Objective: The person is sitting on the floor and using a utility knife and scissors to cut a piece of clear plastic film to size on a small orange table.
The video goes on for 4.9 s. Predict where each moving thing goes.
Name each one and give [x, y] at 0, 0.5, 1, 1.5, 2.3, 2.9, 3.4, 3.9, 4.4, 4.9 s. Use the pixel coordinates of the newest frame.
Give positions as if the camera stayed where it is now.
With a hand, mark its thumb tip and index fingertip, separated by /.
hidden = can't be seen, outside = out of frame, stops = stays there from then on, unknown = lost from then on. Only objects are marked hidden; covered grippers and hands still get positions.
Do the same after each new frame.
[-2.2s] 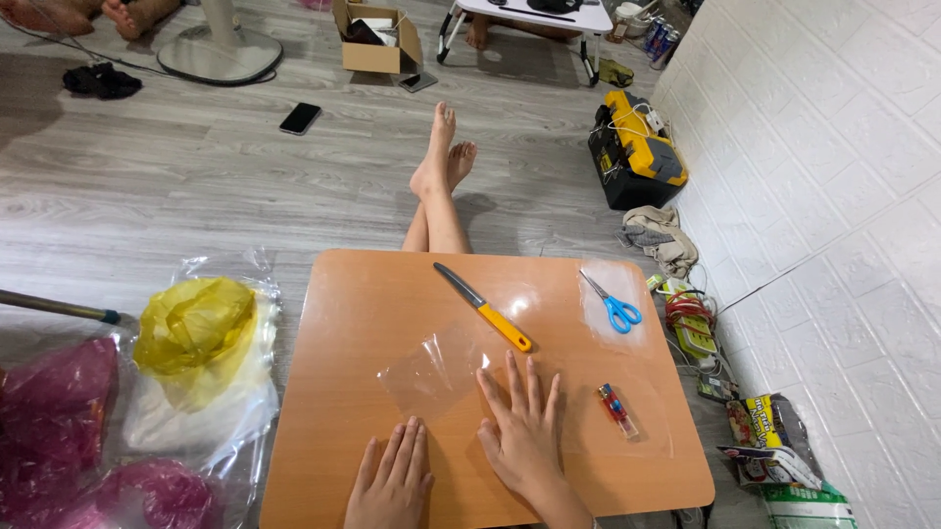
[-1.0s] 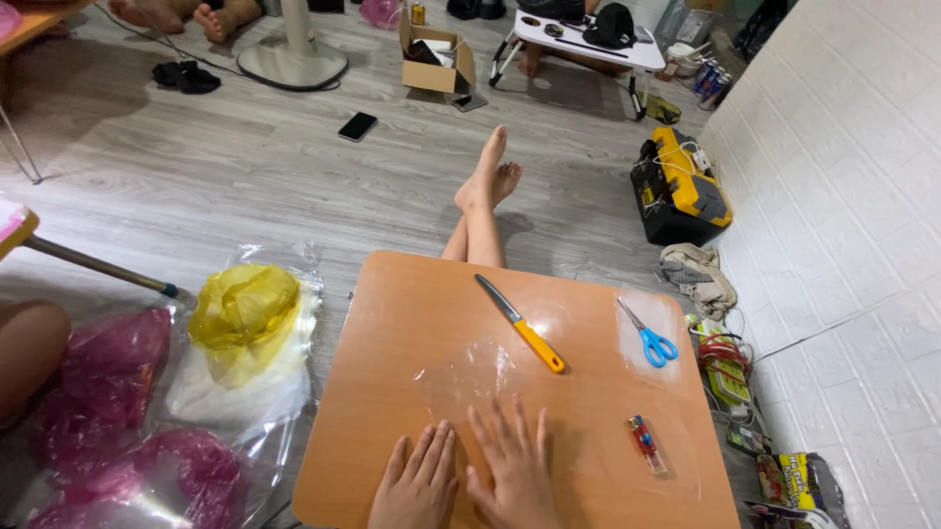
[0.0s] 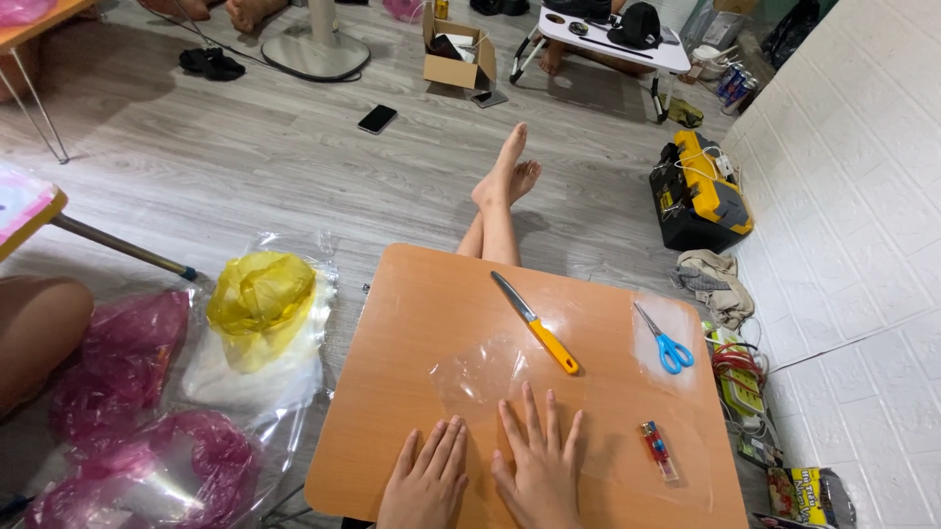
right hand: [495, 455]/[505, 401] [520, 431]/[534, 385] [499, 444]/[509, 391] [463, 477]/[470, 424] [507, 440]/[527, 390] [512, 432]/[526, 383] [471, 480]/[467, 422] [471, 470]/[485, 413] [507, 441]/[534, 388] [509, 439]/[541, 386]

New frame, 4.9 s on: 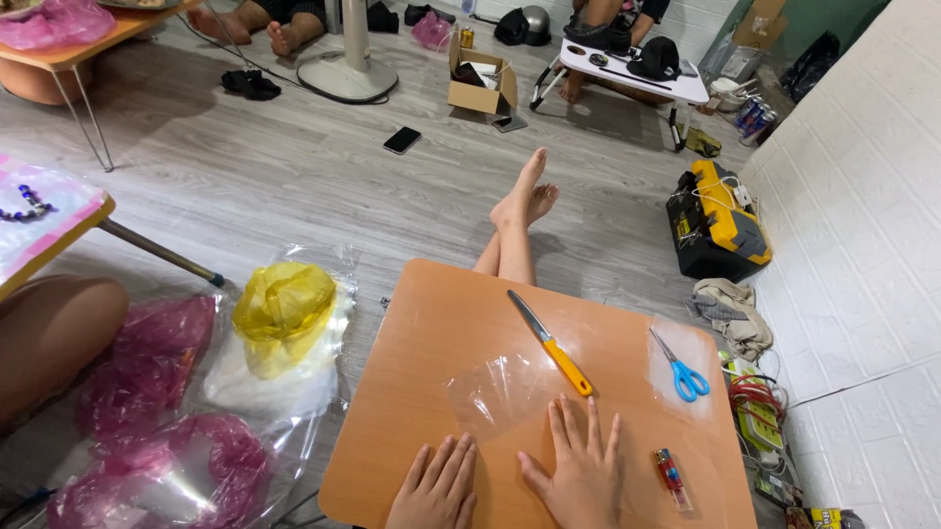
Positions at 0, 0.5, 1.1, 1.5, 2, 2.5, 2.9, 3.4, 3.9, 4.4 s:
left hand: [474, 498]/[471, 447] [458, 489]/[469, 447] [452, 497]/[468, 449] [456, 490]/[468, 445] stops
right hand: [521, 457]/[556, 405] [522, 455]/[558, 402] [451, 507]/[473, 441] [486, 482]/[512, 426] [514, 458]/[540, 411] [461, 500]/[483, 436] [508, 461]/[539, 412] [466, 499]/[482, 435] [497, 472]/[522, 417] [520, 450]/[553, 403]

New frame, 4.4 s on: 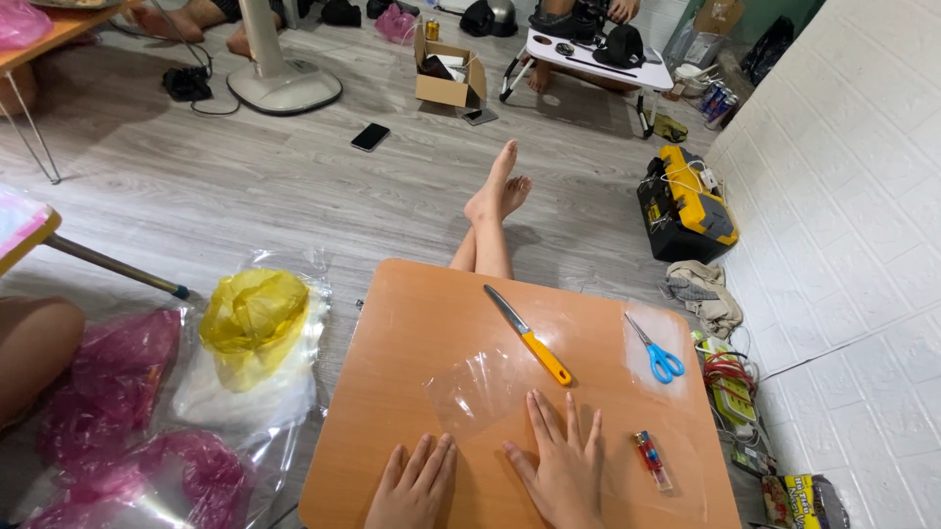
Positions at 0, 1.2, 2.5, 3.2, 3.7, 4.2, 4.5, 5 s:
yellow-handled knife: [528, 336] [528, 336] [520, 337] [583, 483] [571, 486] [566, 480] [532, 465] [529, 466]
small clear plastic film: [476, 391] [476, 391] [454, 400] [477, 388] [487, 392] [493, 395] [506, 412] [506, 412]
left hand: [439, 490]/[451, 448] outside/[453, 454] [551, 488]/[519, 427] [478, 432]/[464, 423] [474, 428]/[466, 422] [470, 442]/[466, 430] [487, 431]/[466, 373] [498, 457]/[466, 375]
right hand: [502, 446]/[532, 397] [443, 507]/[457, 437] [538, 361]/[544, 348] [614, 524]/[609, 496] [605, 522]/[601, 496] [595, 512]/[591, 488] [558, 501]/[557, 474] [551, 506]/[554, 482]

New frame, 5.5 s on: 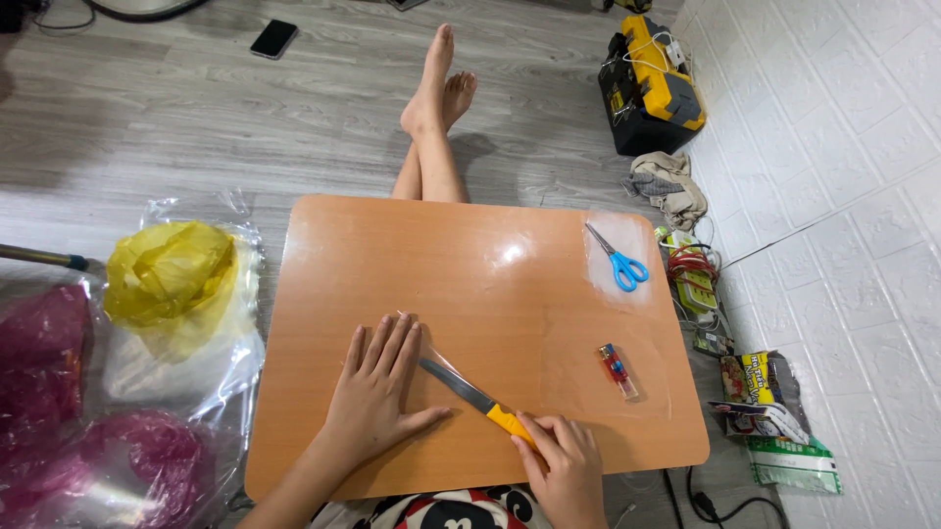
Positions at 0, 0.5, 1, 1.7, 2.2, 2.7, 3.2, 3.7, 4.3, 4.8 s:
yellow-handled knife: [493, 410] [495, 411] [499, 414] [493, 406] [487, 404] [497, 409] [476, 392] [484, 396] [483, 389] [462, 374]
right hand: [518, 444]/[522, 419] [521, 447]/[522, 420] [525, 449]/[527, 423] [519, 441]/[520, 416] [512, 438]/[514, 415] [522, 443]/[525, 417] [498, 423]/[501, 401] [507, 428]/[511, 405] [505, 418]/[511, 400] [485, 402]/[489, 384]

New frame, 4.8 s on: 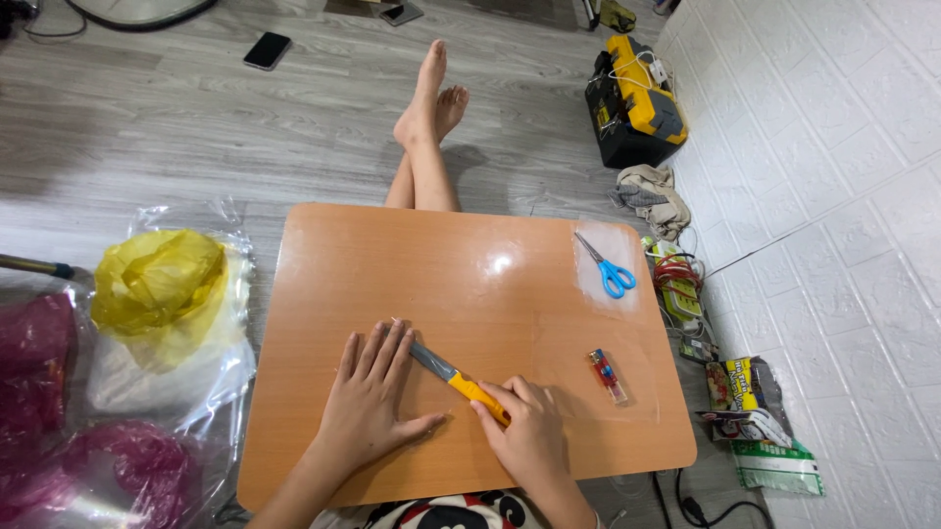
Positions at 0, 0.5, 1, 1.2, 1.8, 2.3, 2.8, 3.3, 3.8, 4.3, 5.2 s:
yellow-handled knife: [456, 379] [462, 380] [446, 333] [455, 322] stops
blue-handled scissors: [607, 269] [607, 269] [607, 269] [607, 269] [607, 269] [607, 269] [605, 260] [611, 208] [606, 253] [614, 237] [612, 231]
small clear plastic film: [425, 381] [425, 381] [425, 381] [425, 381] [436, 391] [556, 376] [591, 318] [619, 272] [638, 300] [628, 291] [617, 264]
left hand: [446, 422]/[409, 332] [447, 422]/[408, 332] [448, 421]/[408, 332] [443, 415]/[407, 330] [436, 420]/[413, 339] [495, 307]/[500, 283] [615, 287]/[612, 274] [620, 238]/[618, 227] [607, 279]/[607, 273] [616, 261]/[616, 251] [607, 255]/[610, 246]
right hand: [479, 407]/[482, 389] [485, 410]/[490, 392] [467, 359]/[473, 341] [441, 371]/[450, 344] [438, 358]/[438, 359] [587, 345]/[585, 346] [686, 284]/[679, 293] [641, 258]/[644, 262] [684, 281]/[679, 276] [664, 282]/[669, 280] [641, 256]/[648, 244]

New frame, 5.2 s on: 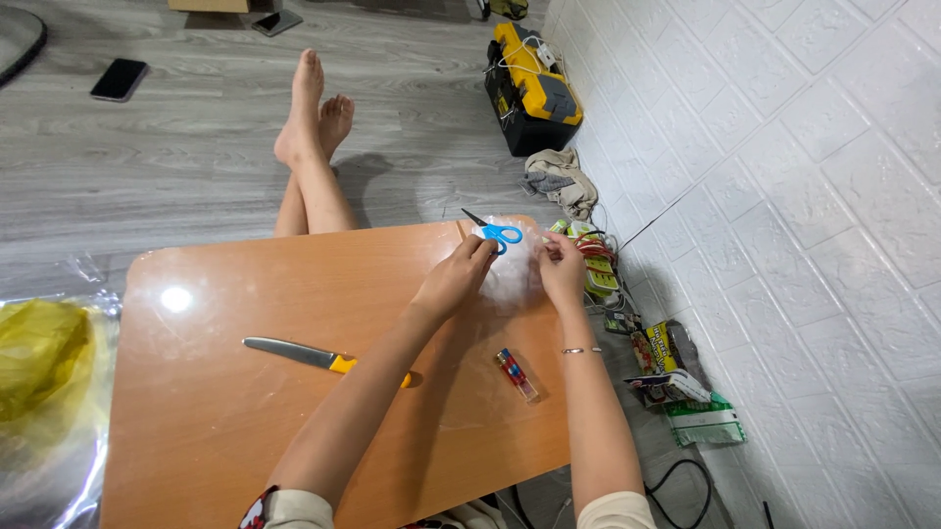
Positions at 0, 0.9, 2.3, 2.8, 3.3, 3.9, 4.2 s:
blue-handled scissors: [493, 232] [483, 261] [494, 263] [508, 258] [524, 258] [481, 281] [481, 281]
red lighter: [516, 375] [522, 361] [528, 350] stops
large clear plastic sheet: [503, 381] [479, 408] [478, 433] [478, 433] [478, 433] [410, 444] [306, 469]
left hand: [492, 258]/[494, 248] [441, 517]/[458, 455] [362, 338]/[364, 296] [487, 241]/[488, 225] [494, 246]/[484, 215] outside/[426, 508] [279, 528]/[285, 506]
right hand: [537, 250]/[543, 237] [523, 377]/[531, 357] [507, 278]/[518, 273] [514, 274]/[526, 270] [524, 278]/[535, 277] [457, 262]/[450, 243] [350, 389]/[360, 361]

